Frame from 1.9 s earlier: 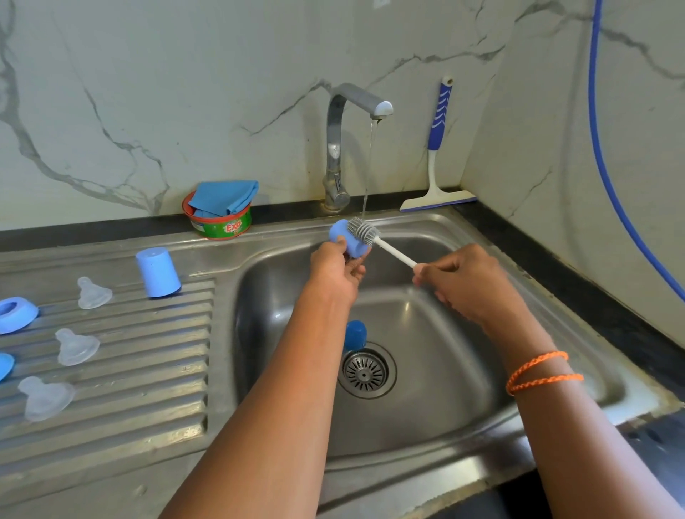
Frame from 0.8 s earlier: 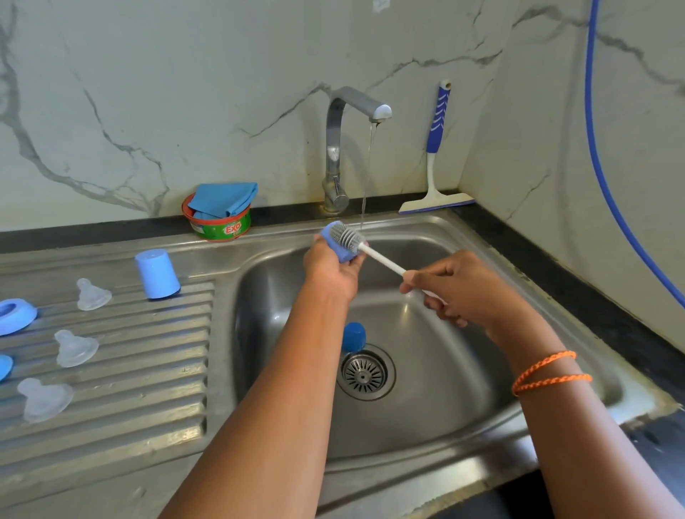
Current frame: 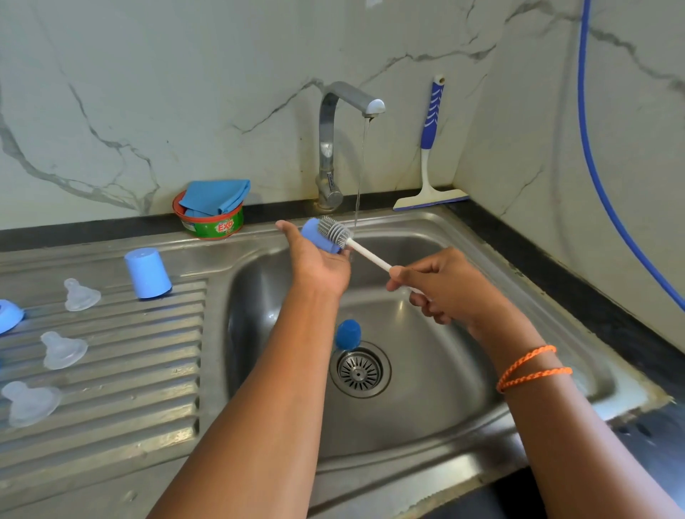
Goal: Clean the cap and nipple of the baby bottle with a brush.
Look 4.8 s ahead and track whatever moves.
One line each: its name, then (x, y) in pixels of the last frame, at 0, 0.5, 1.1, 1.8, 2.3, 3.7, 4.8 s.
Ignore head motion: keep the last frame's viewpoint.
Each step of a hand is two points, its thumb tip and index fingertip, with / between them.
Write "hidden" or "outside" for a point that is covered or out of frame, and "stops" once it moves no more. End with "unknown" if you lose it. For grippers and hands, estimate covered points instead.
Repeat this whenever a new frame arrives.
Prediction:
white and grey bottle brush: (379, 262) (379, 250) (372, 241) (380, 247) (388, 241) (410, 260) (396, 247)
light blue bottle cap: (320, 235) (336, 236) (342, 234) (337, 232) (357, 231) (339, 234) (336, 232)
left hand: (286, 214)/(325, 219) (307, 206)/(342, 215) (325, 202)/(352, 219) (319, 219)/(341, 221) (346, 223)/(363, 226) (332, 222)/(333, 229) (327, 224)/(334, 232)
right hand: (394, 266)/(391, 288) (393, 254)/(388, 277) (386, 249)/(381, 270) (392, 254)/(388, 275) (399, 246)/(396, 270) (424, 266)/(423, 267) (412, 254)/(409, 263)

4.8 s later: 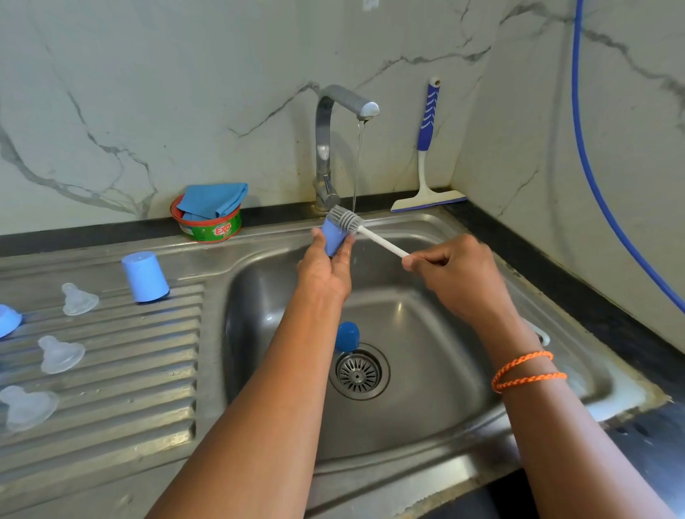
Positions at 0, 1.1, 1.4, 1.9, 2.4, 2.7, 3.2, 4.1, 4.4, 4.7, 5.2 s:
white and grey bottle brush: (393, 248) (401, 241) (383, 251) (400, 255) (399, 252) (406, 253) (405, 256) (397, 257) (394, 265) (392, 256) (405, 262)
light blue bottle cap: (333, 234) (341, 231) (320, 233) (329, 233) (336, 243) (336, 238) (342, 238) (345, 240) (347, 243) (331, 240) (335, 245)
left hand: (324, 226)/(332, 234) (329, 221)/(339, 231) (311, 225)/(320, 233) (319, 225)/(325, 232) (330, 232)/(331, 239) (330, 234)/(326, 233) (337, 235)/(335, 236) (341, 232)/(343, 234) (342, 233)/(341, 227) (325, 233)/(326, 235) (331, 236)/(331, 236)
right hand: (408, 256)/(406, 264) (415, 250)/(411, 251) (398, 257)/(395, 260) (416, 261)/(414, 270) (412, 254)/(410, 257) (421, 258)/(421, 263) (421, 262)/(420, 272) (411, 261)/(413, 275) (406, 272)/(411, 286) (405, 262)/(407, 272) (419, 264)/(420, 274)

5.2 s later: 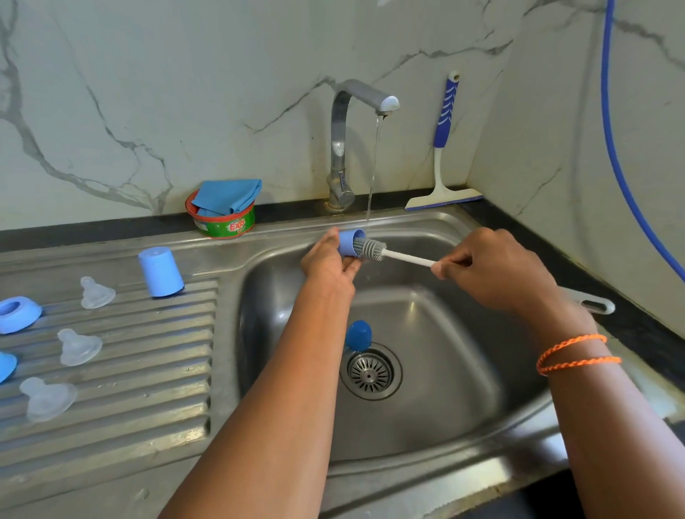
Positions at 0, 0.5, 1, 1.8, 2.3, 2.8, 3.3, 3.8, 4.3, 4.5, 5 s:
white and grey bottle brush: (422, 261) (411, 257) (408, 248) (410, 250) (403, 253) (415, 252) (414, 250) (417, 238) (419, 236) (424, 239) (372, 252)
light blue bottle cap: (349, 243) (347, 243) (359, 238) (351, 242) (354, 244) (354, 245) (343, 235) (373, 236) (373, 235) (356, 220) (310, 199)
left hand: (345, 234)/(344, 234) (345, 232)/(345, 236) (354, 228)/(354, 232) (346, 232)/(345, 228) (350, 234)/(349, 229) (352, 234)/(350, 236) (335, 224)/(339, 234) (363, 229)/(365, 230) (370, 227)/(363, 231) (367, 215)/(351, 211) (314, 228)/(305, 187)
right hand: (436, 264)/(437, 274) (426, 254)/(427, 259) (425, 246)/(433, 253) (426, 248)/(430, 251) (419, 248)/(431, 258) (429, 247)/(440, 252) (429, 253)/(443, 277) (430, 242)/(436, 265) (434, 242)/(437, 262) (438, 245)/(445, 271) (388, 255)/(398, 278)

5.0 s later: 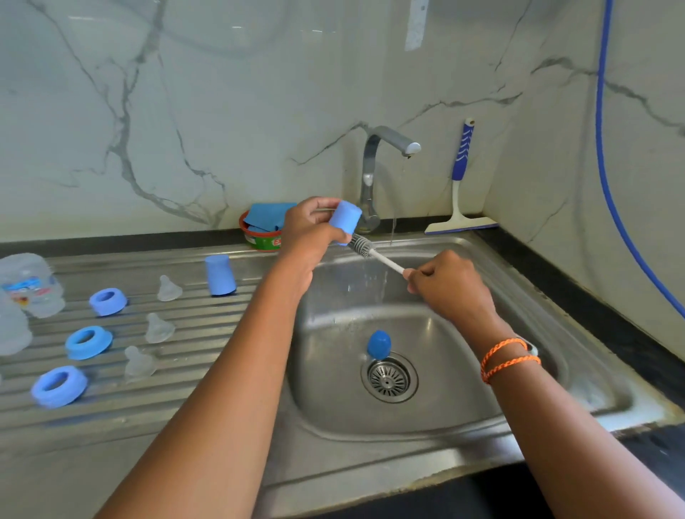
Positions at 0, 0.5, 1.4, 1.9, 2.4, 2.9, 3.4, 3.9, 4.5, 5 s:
white and grey bottle brush: (395, 266) (279, 269) (355, 271) (427, 294) (435, 276) (422, 273) (425, 264) (428, 266) (431, 266) (424, 263)
light blue bottle cap: (345, 220) (220, 275) (206, 308) stops
dark blue rounded bottle cap: (379, 344) (379, 344) (379, 344) (379, 344) (397, 295) (368, 263) (385, 260) (378, 252) (400, 261) (386, 254)
left hand: (347, 244)/(341, 211) (229, 290)/(230, 248) (299, 260)/(299, 246) (397, 329)/(402, 322) (399, 286)/(400, 283) (364, 255)/(370, 267) (388, 250)/(386, 260) (377, 245)/(378, 254) (400, 252)/(399, 256) (385, 250)/(387, 256)
right hand: (408, 270)/(416, 289) (296, 274)/(311, 291) (367, 280)/(373, 291) (439, 301)/(441, 304) (450, 279)/(456, 285) (439, 280)/(442, 299) (439, 271)/(454, 299) (441, 273)/(451, 298) (441, 272)/(443, 291) (435, 271)/(438, 290)

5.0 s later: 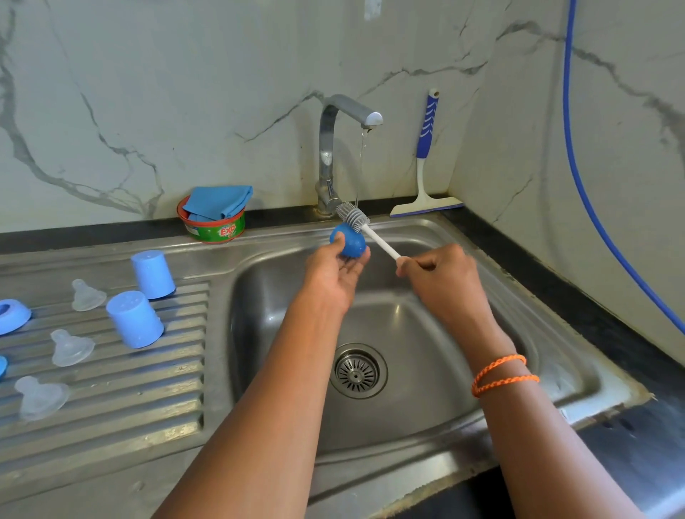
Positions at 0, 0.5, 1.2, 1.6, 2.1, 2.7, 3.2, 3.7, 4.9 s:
white and grey bottle brush: (390, 250) (387, 251) (390, 252) (386, 247) (391, 248) (396, 261) (405, 258) (419, 265) (405, 251)
left hand: (347, 237)/(350, 243) (343, 243)/(353, 237) (348, 228)/(352, 230) (336, 243)/(347, 236) (337, 244)/(348, 240) (334, 223)/(344, 233) (329, 230)/(342, 242) (337, 230)/(346, 241) (343, 222)/(350, 241)
right hand: (402, 259)/(405, 279) (398, 258)/(403, 281) (405, 260)/(400, 280) (398, 255)/(395, 275) (402, 257)/(402, 279) (410, 268)/(410, 288) (419, 267)/(416, 288) (433, 272)/(431, 292) (418, 253)/(418, 257)

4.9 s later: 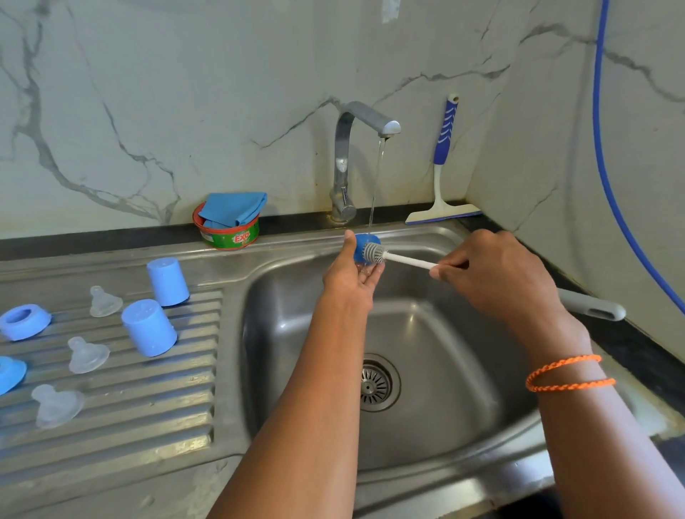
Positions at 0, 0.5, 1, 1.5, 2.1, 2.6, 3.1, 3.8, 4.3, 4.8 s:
white and grey bottle brush: (422, 263) (426, 272) (416, 274) (418, 279) (412, 285) (413, 281) (406, 278) (381, 266) (249, 273) (171, 304)
dark blue rounded bottle cap: (365, 248) (356, 251) (358, 254) (373, 258) (363, 256) (364, 254) (355, 245) (320, 217) (166, 283) (95, 409)
left hand: (358, 231)/(364, 250) (350, 237)/(354, 254) (354, 237)/(359, 255) (369, 246)/(375, 254) (354, 241)/(367, 243) (362, 237)/(365, 242) (351, 220)/(356, 221) (348, 212)/(338, 201) (201, 276)/(193, 248) (140, 408)/(134, 370)
right hand: (435, 265)/(435, 269) (438, 277)/(439, 283) (429, 279)/(433, 291) (431, 284)/(442, 288) (423, 290)/(425, 298) (425, 287)/(431, 302) (422, 287)/(422, 310) (393, 276)/(393, 299) (261, 294)/(264, 311) (191, 320)/(185, 340)

